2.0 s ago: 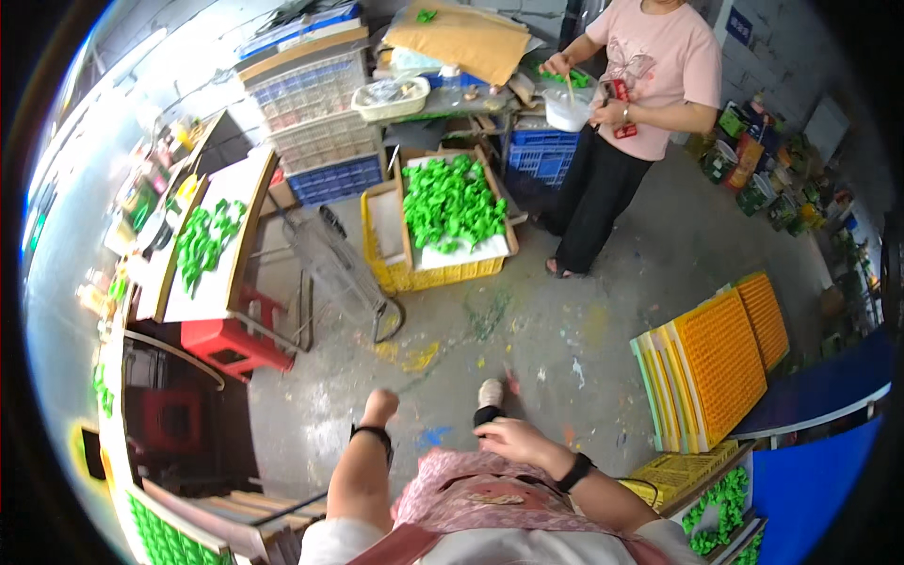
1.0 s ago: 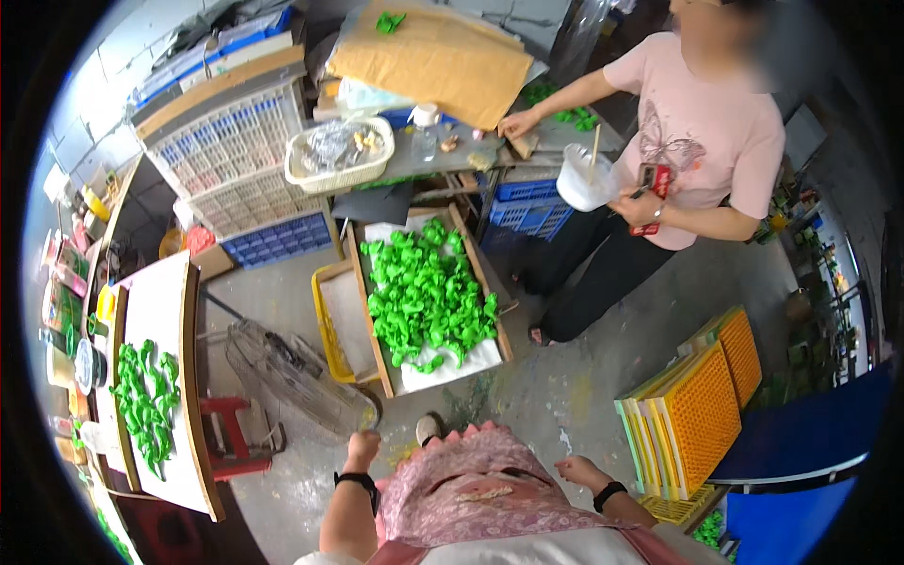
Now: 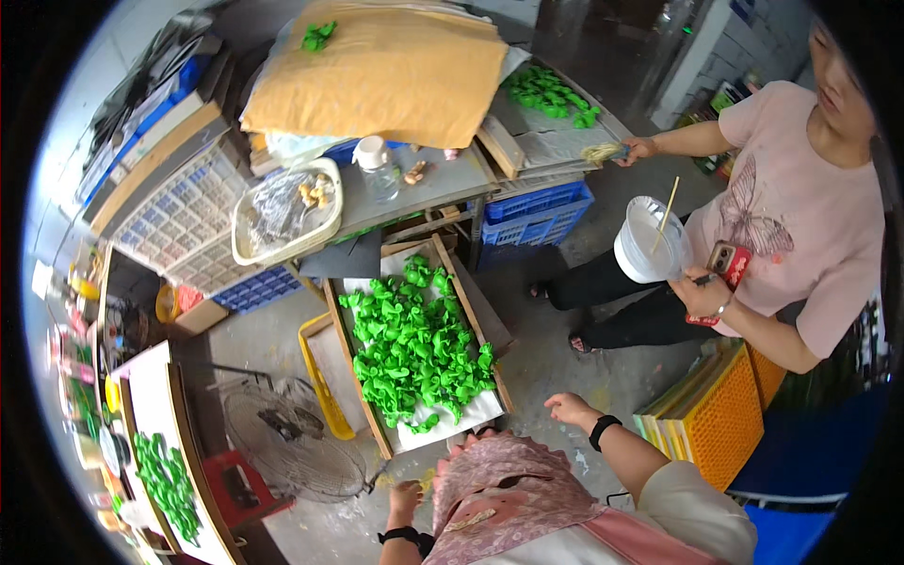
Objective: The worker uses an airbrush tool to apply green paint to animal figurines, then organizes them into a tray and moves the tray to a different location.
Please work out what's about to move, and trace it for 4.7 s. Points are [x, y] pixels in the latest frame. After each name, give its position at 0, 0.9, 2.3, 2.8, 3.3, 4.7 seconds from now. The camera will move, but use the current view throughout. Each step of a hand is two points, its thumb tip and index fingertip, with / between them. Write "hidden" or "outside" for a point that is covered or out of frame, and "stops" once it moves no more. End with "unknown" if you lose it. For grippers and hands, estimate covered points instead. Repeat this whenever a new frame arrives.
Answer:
paper-lined wooden tray with green figurines: [548, 116] [548, 116] [538, 106] [534, 105] [536, 110] [618, 144]
left hand: [416, 486]/[418, 482] [530, 392]/[527, 389] [486, 169]/[471, 171] [487, 164]/[474, 165] [508, 157]/[500, 161] [540, 168]/[539, 170]
right hand: [552, 414]/[547, 408] [645, 412]/[637, 409] [594, 122]/[596, 124] [593, 131]/[585, 126] [595, 125]/[591, 130] [663, 199]/[660, 202]

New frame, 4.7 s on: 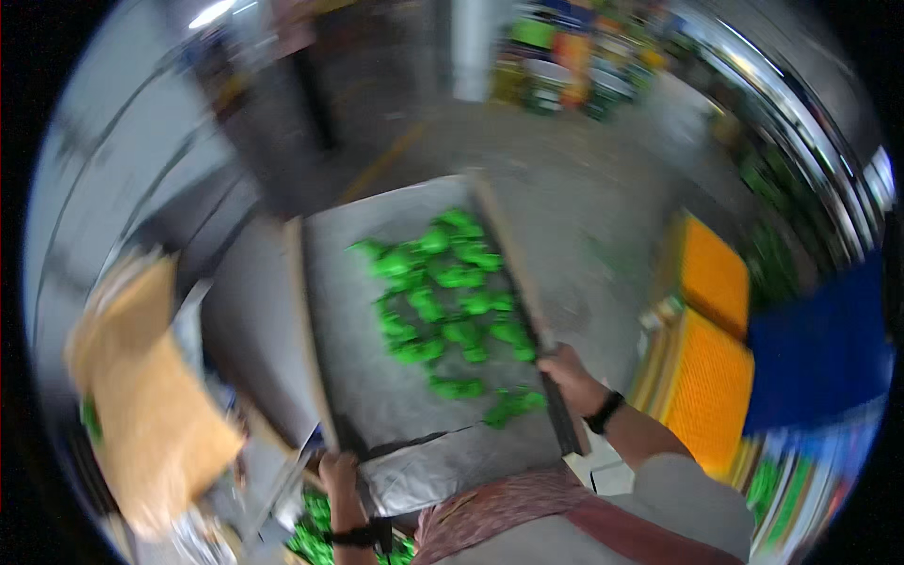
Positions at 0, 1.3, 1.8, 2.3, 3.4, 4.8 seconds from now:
paper-lined wooden tray with green figurines: [427, 339] [549, 464] [404, 488] hidden hidden hidden
left hand: [347, 456]/[346, 462] [312, 433]/[311, 437] outside/[272, 550] unknown
right hand: [540, 368]/[538, 363] [618, 528]/[621, 519] [598, 561]/[591, 540] unknown

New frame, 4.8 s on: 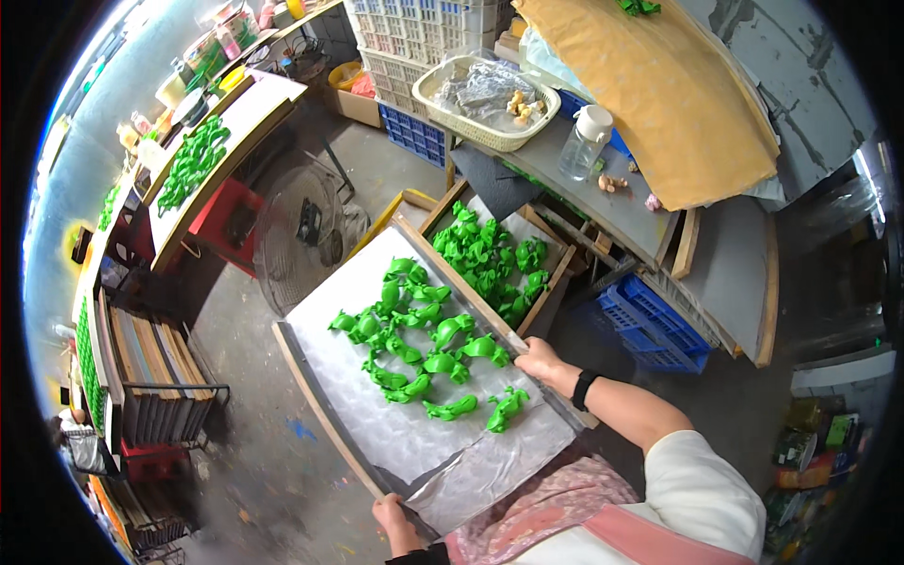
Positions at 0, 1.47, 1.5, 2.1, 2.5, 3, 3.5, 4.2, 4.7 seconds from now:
paper-lined wooden tray with green figurines: [424, 374] [406, 379] [406, 376] [403, 367] [410, 360] [419, 348] [423, 351] [419, 353] [417, 359]
left hand: [396, 495]/[392, 496] [390, 491]/[383, 486] [390, 491]/[383, 486] [393, 495]/[385, 489] [385, 490]/[376, 481] [374, 478]/[368, 469] [377, 467]/[371, 459] stops
right hand: [515, 360]/[517, 349] [510, 363]/[518, 345] [510, 363]/[520, 344] [517, 373]/[528, 360] [515, 377]/[525, 362] [525, 380]/[535, 369] [527, 371]/[539, 360] [528, 372]/[540, 357] [527, 385]/[541, 363]

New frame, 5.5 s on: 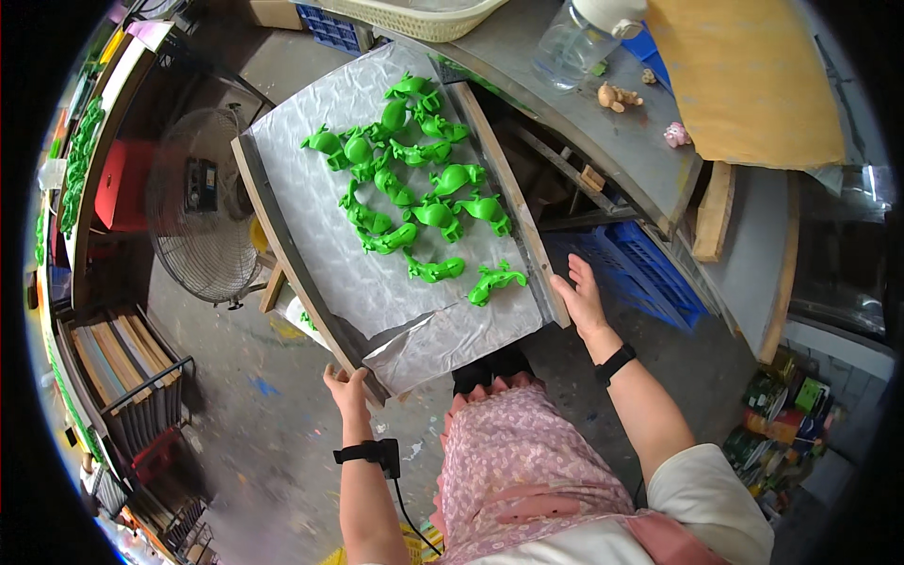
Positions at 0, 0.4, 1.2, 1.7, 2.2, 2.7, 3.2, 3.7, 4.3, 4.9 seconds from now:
empty grey tray with wooden rails: [753, 243] [753, 243] [753, 243] [762, 213] [773, 258] [798, 350] [803, 365] outside outside outside
left hand: [362, 371]/[330, 364] [353, 391]/[333, 379] [604, 288]/[602, 260] [645, 191]/[639, 191] [702, 283]/[688, 274] [774, 386]/[771, 367] [707, 507]/[703, 498] outside/[516, 561] outside outside
right hand: [552, 280]/[570, 256] [576, 333]/[579, 310] [708, 384]/[702, 378] [751, 311]/[738, 310] [752, 360]/[749, 354] [737, 429]/[730, 423] [748, 414]/[740, 405] [656, 540]/[639, 534] outside outside

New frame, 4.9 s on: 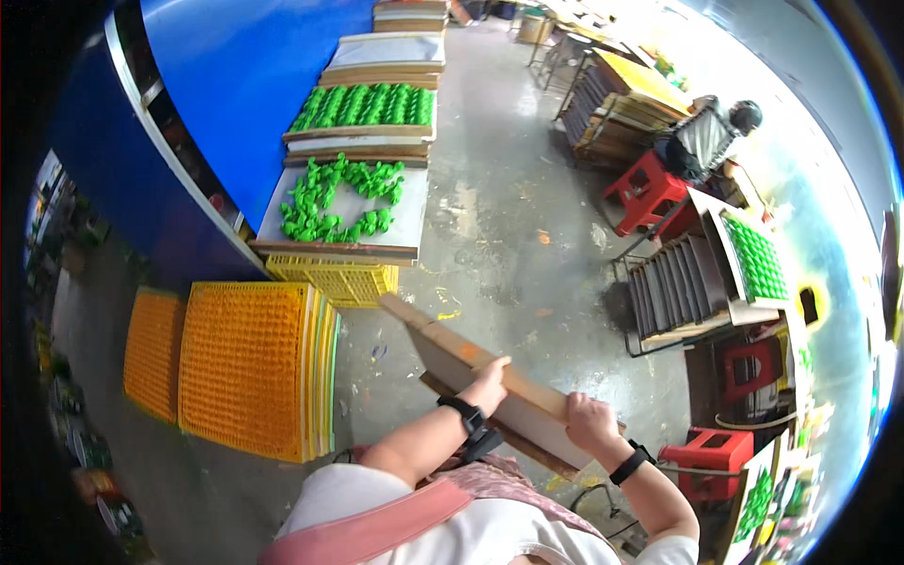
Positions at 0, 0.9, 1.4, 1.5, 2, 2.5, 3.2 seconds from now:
empty grey tray with wooden rails: [492, 395] [565, 72] [458, 33] [444, 26] [387, 71] [358, 108] [361, 108]
left hand: [510, 356]/[509, 364] [572, 103]/[565, 99] [462, 34]/[458, 33] [438, 32]/[436, 31] [373, 101]/[365, 122] [356, 146]/[353, 169] [357, 145]/[353, 167]
right hand: [573, 419]/[576, 408] [617, 165]/[613, 181] [538, 60]/[533, 70] [527, 41]/[522, 48] [439, 62]/[446, 68] [408, 81]/[415, 88] [407, 78]/[415, 84]

